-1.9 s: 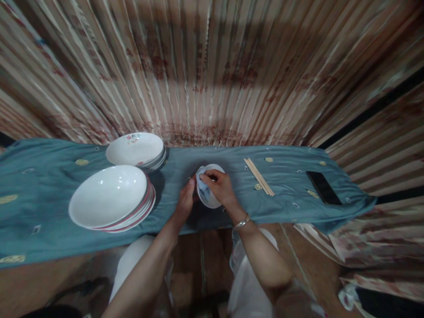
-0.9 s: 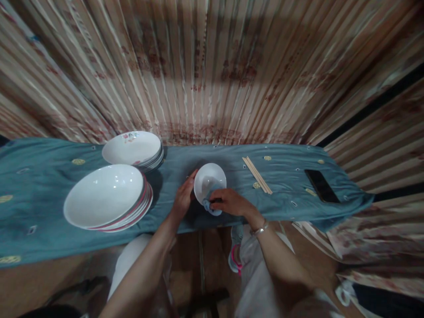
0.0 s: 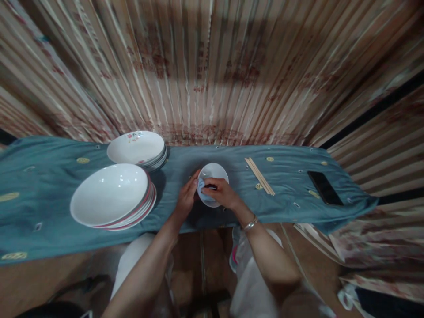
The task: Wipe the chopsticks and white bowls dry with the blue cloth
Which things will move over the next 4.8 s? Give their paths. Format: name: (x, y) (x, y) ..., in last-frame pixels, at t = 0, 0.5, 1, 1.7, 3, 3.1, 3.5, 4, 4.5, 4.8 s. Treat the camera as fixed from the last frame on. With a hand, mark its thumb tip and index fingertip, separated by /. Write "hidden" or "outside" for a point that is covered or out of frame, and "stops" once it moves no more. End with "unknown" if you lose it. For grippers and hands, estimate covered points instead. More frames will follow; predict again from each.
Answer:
small white bowl with blue flower: (213, 184) (213, 185) (213, 184) (212, 184) (212, 181) (212, 181) (209, 178) (204, 179) (208, 186) (200, 187)
blue cloth: (204, 189) (224, 186) (204, 177) (224, 179) (208, 204) (207, 198) (217, 190) (223, 183) (238, 167) (205, 173)
right hand: (201, 190)/(200, 191) (217, 195)/(216, 195) (205, 178)/(201, 173) (215, 186)/(213, 187) (209, 209)/(204, 201) (210, 208)/(204, 200) (220, 199)/(211, 196) (226, 190)/(218, 185) (238, 174)/(233, 165) (194, 198)/(191, 177)

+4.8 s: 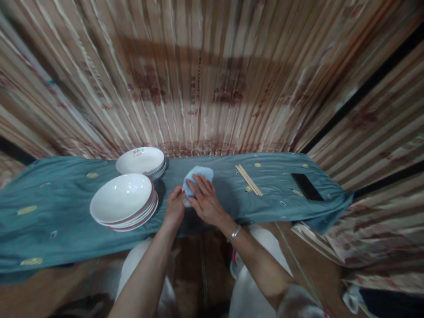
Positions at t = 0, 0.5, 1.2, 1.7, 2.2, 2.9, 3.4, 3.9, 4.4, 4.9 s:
small white bowl with blue flower: (195, 189) (196, 189) (193, 193) (196, 192) (205, 186) (204, 188) (199, 191) (198, 192) (203, 190) (199, 193)
blue cloth: (199, 178) (195, 172) (191, 175) (203, 175) (210, 168) (210, 170) (203, 172) (200, 175) (210, 173) (203, 172)
left hand: (190, 189)/(189, 188) (187, 189)/(191, 188) (187, 194)/(190, 194) (186, 197)/(189, 198) (195, 198)/(196, 196) (196, 198)/(196, 192) (193, 190)/(193, 186) (195, 190)/(196, 186) stops
right hand: (190, 198)/(187, 182) (198, 172)/(192, 168) (193, 184)/(188, 174) (203, 173)/(198, 178) (214, 170)/(209, 170) (212, 173)/(207, 167) (204, 181)/(198, 170) (198, 189)/(193, 176) (212, 173)/(206, 173) (203, 184)/(196, 173)

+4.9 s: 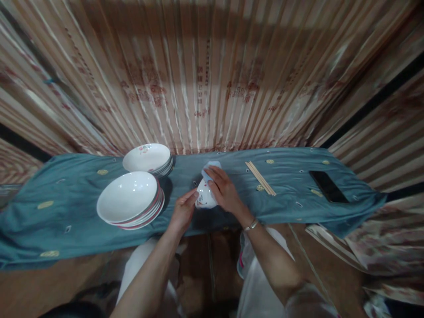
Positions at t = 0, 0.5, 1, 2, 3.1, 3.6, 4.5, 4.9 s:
small white bowl with blue flower: (207, 193) (208, 191) (209, 189) (218, 183) (207, 189) (204, 188) (210, 188) (208, 189)
blue cloth: (210, 170) (210, 171) (219, 173) (229, 166) (212, 169) (208, 173) (214, 169) (213, 171)
right hand: (210, 183)/(203, 171) (211, 182)/(204, 170) (219, 172)/(211, 175) (231, 168)/(225, 163) (211, 181)/(206, 168) (207, 185)/(202, 172) (218, 175)/(211, 165) (210, 181)/(204, 172)

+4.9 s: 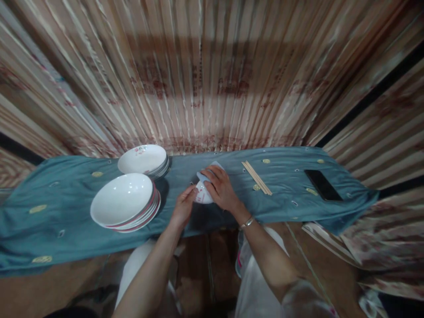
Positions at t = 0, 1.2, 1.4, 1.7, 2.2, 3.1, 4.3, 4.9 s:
small white bowl with blue flower: (204, 190) (194, 183) (191, 182) (187, 181) (190, 182) (195, 184) (187, 183) (193, 183)
blue cloth: (209, 171) (213, 176) (207, 184) (200, 185) (197, 179) hidden (200, 182) (205, 180)
left hand: (200, 189)/(201, 186) (182, 182)/(189, 176) (180, 181)/(187, 174) (180, 179)/(186, 174) unknown
right hand: (206, 182)/(200, 172) (211, 180)/(210, 173) (198, 193)/(208, 179) (190, 205)/(195, 185) (193, 196)/(189, 180) unknown

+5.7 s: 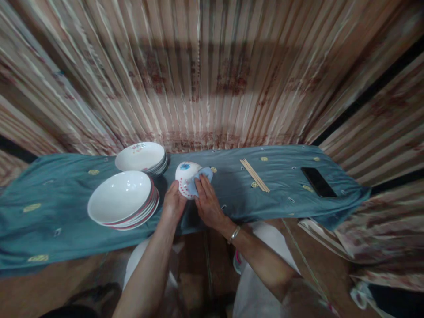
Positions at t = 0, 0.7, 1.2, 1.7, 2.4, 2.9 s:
small white bowl with blue flower: (189, 178) (194, 180) (198, 185) (202, 185) (201, 184) (196, 183)
blue cloth: (201, 179) (202, 177) (203, 171) (210, 166) (215, 168) (214, 174)
left hand: (180, 178)/(183, 177) (189, 183)/(189, 184) (195, 186)/(196, 187) (195, 187)/(195, 189) (188, 185)/(189, 187) (181, 184)/(187, 176)
right hand: (196, 197)/(195, 179) (194, 191)/(192, 174) (201, 181)/(199, 164) (210, 169)/(204, 166) (215, 166)/(209, 166) (215, 167)/(209, 170)

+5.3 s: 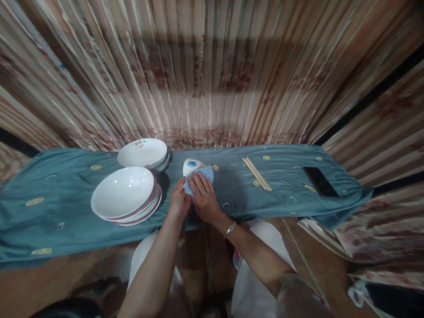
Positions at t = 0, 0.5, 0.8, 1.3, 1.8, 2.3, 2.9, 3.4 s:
small white bowl with blue flower: hidden hidden (198, 174) (200, 177) (200, 181) (201, 183) (203, 183) (204, 182)
blue cloth: (199, 178) (201, 177) (201, 176) (202, 176) (204, 173) (206, 173) (210, 173) (215, 169)
right hand: (192, 195)/(188, 179) (192, 194)/(188, 177) (192, 193)/(189, 176) (194, 191)/(191, 173) (197, 188)/(196, 169) (204, 182)/(204, 163) (210, 176)/(209, 161) (215, 170)/(210, 163)

